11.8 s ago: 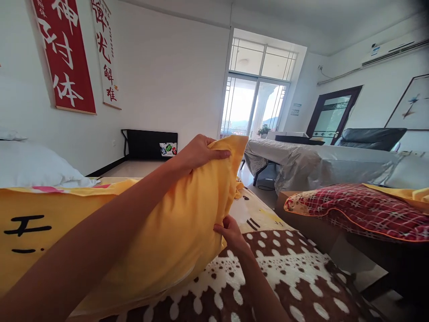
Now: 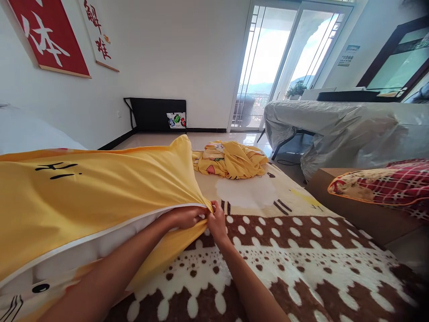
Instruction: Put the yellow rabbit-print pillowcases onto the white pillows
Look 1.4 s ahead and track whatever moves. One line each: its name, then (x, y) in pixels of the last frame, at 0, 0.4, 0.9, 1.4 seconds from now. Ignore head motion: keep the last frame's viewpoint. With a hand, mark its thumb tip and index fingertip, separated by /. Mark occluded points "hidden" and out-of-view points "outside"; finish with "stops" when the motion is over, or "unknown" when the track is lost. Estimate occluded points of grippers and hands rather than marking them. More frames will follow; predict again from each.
left hand: (203, 219)/(210, 219) (201, 219)/(205, 220) (199, 216)/(202, 213) (204, 218)/(204, 213)

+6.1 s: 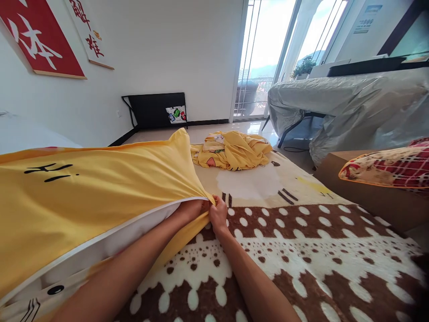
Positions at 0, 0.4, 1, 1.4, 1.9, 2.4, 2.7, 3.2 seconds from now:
pillow in yellow rabbit-print pillowcase: (101, 207) (99, 207) (95, 213) (98, 211) (94, 213) (94, 212) (89, 214) (87, 221)
right hand: (211, 204)/(207, 199) (211, 203)/(208, 200) (211, 203)/(207, 199) (210, 203)/(207, 201) (210, 206)/(206, 201) (209, 201)/(206, 199) (202, 196)/(199, 198) (206, 205)/(203, 201)

